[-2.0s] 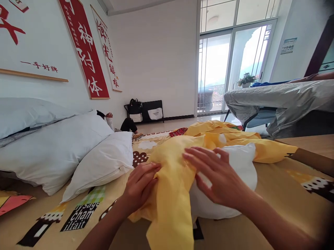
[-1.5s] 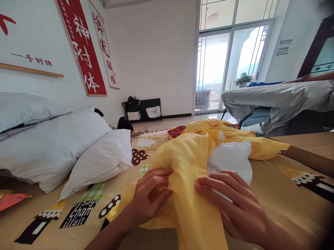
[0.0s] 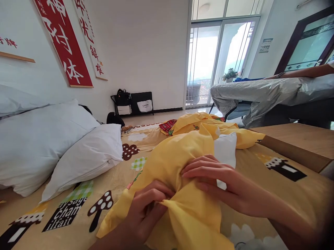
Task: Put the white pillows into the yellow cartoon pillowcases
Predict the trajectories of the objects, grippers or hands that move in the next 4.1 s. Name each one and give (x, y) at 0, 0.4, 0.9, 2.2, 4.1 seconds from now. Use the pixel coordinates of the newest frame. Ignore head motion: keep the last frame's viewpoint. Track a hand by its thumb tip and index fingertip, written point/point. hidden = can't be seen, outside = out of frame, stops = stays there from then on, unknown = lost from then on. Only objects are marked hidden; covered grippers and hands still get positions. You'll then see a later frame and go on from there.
yellow cartoon pillowcase: (176, 181) (174, 181) (173, 180) (166, 175) (142, 154)
white pillow: (223, 154) (221, 156) (219, 157) (217, 158) (199, 153)
left hand: (165, 208)/(170, 211) (170, 224)/(170, 200) (187, 218)/(180, 219) (147, 187)/(153, 190) (132, 168)/(108, 143)
right hand: (196, 186)/(181, 181) (200, 182)/(172, 168) (188, 175)/(166, 165) (183, 186)/(171, 163) (130, 109)/(132, 117)

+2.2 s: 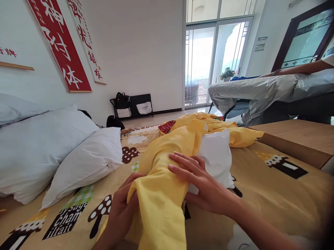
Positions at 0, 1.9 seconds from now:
yellow cartoon pillowcase: (163, 177) (138, 157)
white pillow: (213, 158) (195, 155)
left hand: (144, 190)/(151, 193) (129, 172)/(105, 147)
right hand: (181, 188)/(168, 166) (125, 113)/(128, 121)

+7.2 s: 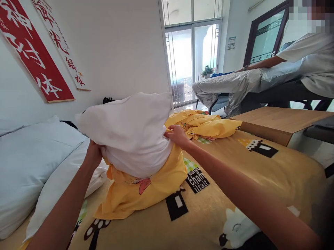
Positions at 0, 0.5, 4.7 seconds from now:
yellow cartoon pillowcase: (146, 186) (144, 189) (150, 151)
white pillow: (135, 133) (140, 135) (153, 196)
left hand: (107, 139)/(106, 134) (122, 134)/(112, 122) unknown
right hand: (164, 133)/(165, 133) (173, 130)/(173, 130) (196, 137)/(199, 137)

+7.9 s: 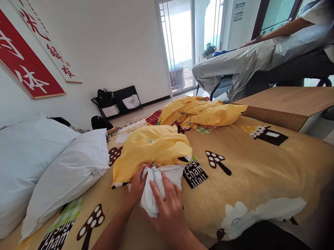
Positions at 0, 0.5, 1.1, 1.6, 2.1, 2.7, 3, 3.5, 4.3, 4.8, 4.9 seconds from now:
white pillow: (158, 187) (150, 184) (150, 184) (146, 182) (145, 180) (145, 178) (150, 179) (155, 175) (148, 185) (151, 184) (151, 183)
left hand: (149, 172)/(151, 170) (122, 187)/(127, 184) (134, 167)/(135, 159) (126, 162)/(126, 159) (123, 167)/(127, 165) (129, 170)/(133, 167) (128, 169)/(131, 168) (128, 170)/(129, 168) (161, 173)/(161, 173) (151, 159)/(158, 151) (151, 156)/(158, 149)
right hand: (145, 206)/(150, 182) (162, 195)/(147, 177) (164, 197)/(148, 184) (148, 180)/(136, 174) (149, 168)/(144, 164) (145, 187)/(145, 168) (155, 194)/(148, 191) (140, 177)/(138, 176) (155, 199)/(150, 181) (161, 176)/(158, 164) (161, 177)/(157, 166)

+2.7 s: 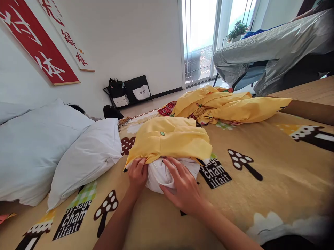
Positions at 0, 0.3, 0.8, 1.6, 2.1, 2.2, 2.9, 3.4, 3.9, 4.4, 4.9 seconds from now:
white pillow: (164, 174) (167, 174) (172, 171) (165, 180) (168, 179) (167, 178) (164, 176) (163, 175) (162, 175) (164, 176) (166, 171)
left hand: (145, 162)/(148, 159) (143, 161)/(146, 161) (143, 162)/(144, 160) (181, 170)/(181, 170) (168, 153)/(176, 145) (168, 150)/(176, 144) (167, 158)/(170, 159) (144, 171)/(145, 161) (148, 164)/(149, 164) (148, 159)/(150, 163) (155, 156)/(158, 156)
right hand: (163, 183)/(163, 162) (173, 190)/(165, 186) (155, 170)/(153, 169) (172, 196)/(167, 177) (178, 172)/(175, 159) (178, 173)/(174, 162) (171, 165)/(167, 163) (176, 164)/(174, 166) (168, 172)/(169, 159) (171, 167)/(175, 165) (182, 151)/(177, 151)

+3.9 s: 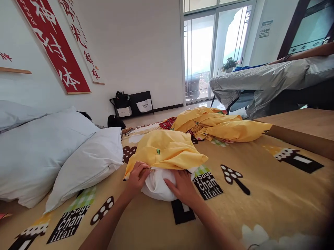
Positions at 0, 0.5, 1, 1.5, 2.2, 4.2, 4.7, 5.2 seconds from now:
yellow cartoon pillowcase: (164, 151) (165, 151) (165, 148) (157, 119) (133, 150) (245, 116) (232, 189) (228, 202)
white pillow: (161, 183) (161, 184) (164, 178) (172, 168) (151, 171) (165, 168) (176, 188) hidden
left hand: (149, 170)/(150, 171) (150, 165)/(151, 169) (156, 163)/(159, 163) (150, 146)/(151, 148) (118, 190)/(108, 184) unknown
right hand: (166, 179)/(168, 169) (169, 176)/(172, 175) (179, 161)/(175, 162) (167, 118)/(164, 124) (131, 195)/(123, 183) (188, 106)/(191, 111) (178, 176)/(173, 167) unknown

